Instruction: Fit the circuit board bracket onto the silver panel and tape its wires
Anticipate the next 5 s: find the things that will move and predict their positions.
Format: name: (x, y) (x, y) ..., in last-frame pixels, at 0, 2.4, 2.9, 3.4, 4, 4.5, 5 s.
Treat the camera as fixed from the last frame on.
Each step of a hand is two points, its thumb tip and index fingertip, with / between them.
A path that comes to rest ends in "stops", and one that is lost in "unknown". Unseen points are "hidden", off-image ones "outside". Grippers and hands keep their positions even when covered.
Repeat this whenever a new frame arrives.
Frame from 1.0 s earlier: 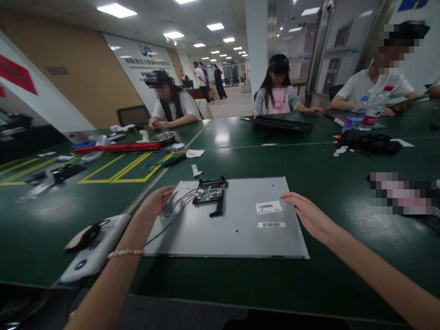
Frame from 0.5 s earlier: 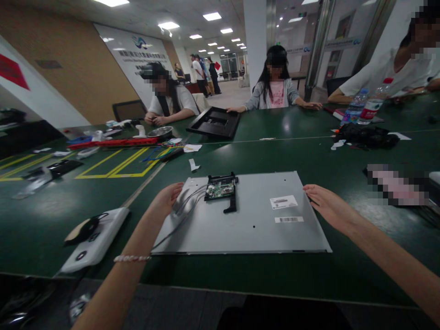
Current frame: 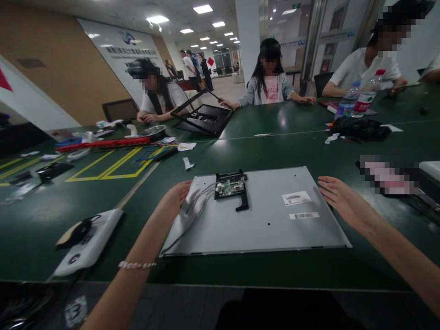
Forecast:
silver panel: (253, 211) (286, 213) stops
black circuit board bracket with wires: (231, 187) (231, 187) (261, 184) (271, 187) (283, 197) stops
right hand: (324, 184)/(321, 179) (343, 190)/(341, 176) (277, 201)/(264, 165) (284, 199)/(272, 166) (297, 207)/(286, 176) (297, 208)/(288, 178) (298, 197)/(290, 177)

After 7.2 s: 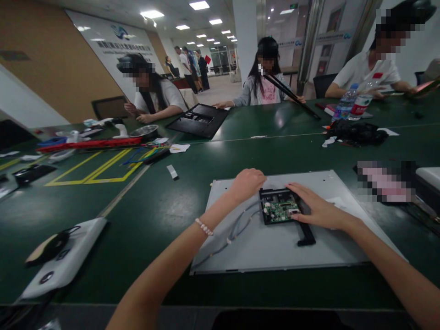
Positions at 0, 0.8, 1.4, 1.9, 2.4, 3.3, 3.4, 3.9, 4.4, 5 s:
long white tape strip: (172, 171) (172, 171) (172, 171) (172, 171) (172, 171) (177, 168) (177, 167) (179, 166) (201, 183) (239, 213)
left hand: (263, 181)/(265, 182) (274, 189)/(277, 190) (270, 190)/(270, 192) (273, 190)/(270, 192) (210, 163)/(210, 159) unknown
right hand: (293, 215)/(287, 185) (294, 219)/(288, 183) (294, 219)/(288, 183) (294, 219)/(288, 184) (298, 203)/(292, 178) (298, 202)/(290, 181) (297, 203)/(289, 181) (297, 202)/(289, 181) (294, 206)/(286, 183) (290, 213)/(280, 189)

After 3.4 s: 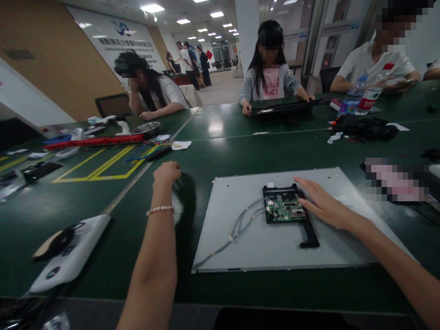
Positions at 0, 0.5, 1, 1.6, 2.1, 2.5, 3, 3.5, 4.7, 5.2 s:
long white tape strip: (178, 165) (179, 163) (202, 181) (240, 211) (242, 212) (246, 217) (248, 218) (249, 216) (155, 209) (155, 209)
left hand: (179, 175)/(179, 170) (177, 157)/(179, 156) (236, 190)/(240, 192) (247, 232)/(254, 224) (255, 230)/(257, 225) (247, 229)/(248, 216) (248, 230)/(250, 216) (248, 227)/(249, 214) (216, 234)/(209, 220) (210, 242)/(200, 226)
right hand: (300, 201)/(292, 179) (300, 201)/(292, 179) (298, 204)/(290, 181) (293, 212)/(282, 187) (284, 223)/(270, 201) (277, 239)/(261, 225) (274, 252)/(257, 232) (270, 269)/(256, 241) (367, 205)/(367, 186) (378, 208)/(374, 189)

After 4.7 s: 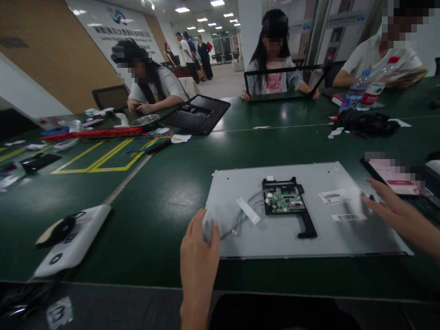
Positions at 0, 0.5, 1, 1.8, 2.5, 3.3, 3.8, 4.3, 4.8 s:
silver panel: (289, 215) (288, 215) (274, 212) (235, 208) (215, 203) (196, 197) stops
black circuit board bracket with wires: (284, 198) (284, 198) (284, 198) (284, 198) (284, 198) (284, 198) (284, 198) (189, 187) (177, 175)
left hand: (215, 224)/(208, 211) (209, 231)/(199, 216) (200, 223)/(192, 211) (211, 232)/(202, 220) (214, 233)/(204, 220) (214, 234)/(205, 221) (210, 231)/(205, 216) (196, 207)/(194, 208) (189, 187)/(186, 191)
right hand: (364, 197)/(365, 180) (375, 200)/(372, 182) (364, 201)/(359, 181) (298, 234)/(290, 197) (259, 243)/(254, 210) (231, 233)/(232, 203) (227, 232)/(229, 204) (226, 231)/(229, 203) unknown

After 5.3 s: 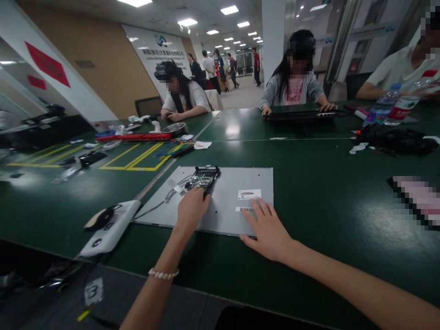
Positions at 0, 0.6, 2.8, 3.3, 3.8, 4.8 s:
silver panel: (215, 200) (215, 200) (224, 213) (236, 218) (262, 233) (306, 235)
black circuit board bracket with wires: (203, 181) (282, 200) stops
left hand: (208, 195)/(205, 197) (176, 182)/(177, 185) (170, 178)/(175, 179) (181, 181)/(186, 182) (202, 188)/(203, 187) (230, 192)/(232, 189)

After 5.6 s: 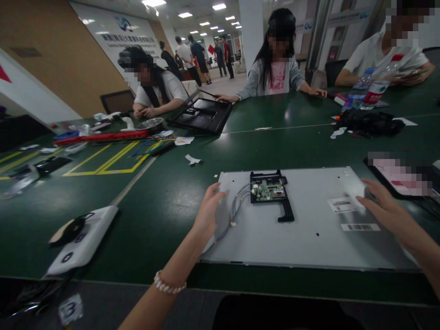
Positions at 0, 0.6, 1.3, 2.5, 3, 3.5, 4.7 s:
black circuit board bracket with wires: (268, 189) (268, 189) (266, 187) (283, 200) stops
left hand: (227, 193)/(224, 184) (227, 192)/(225, 184) (257, 206)/(252, 167) (273, 217)/(271, 174) (196, 167)/(197, 158) (190, 164)/(192, 162) (275, 174)/(277, 178)

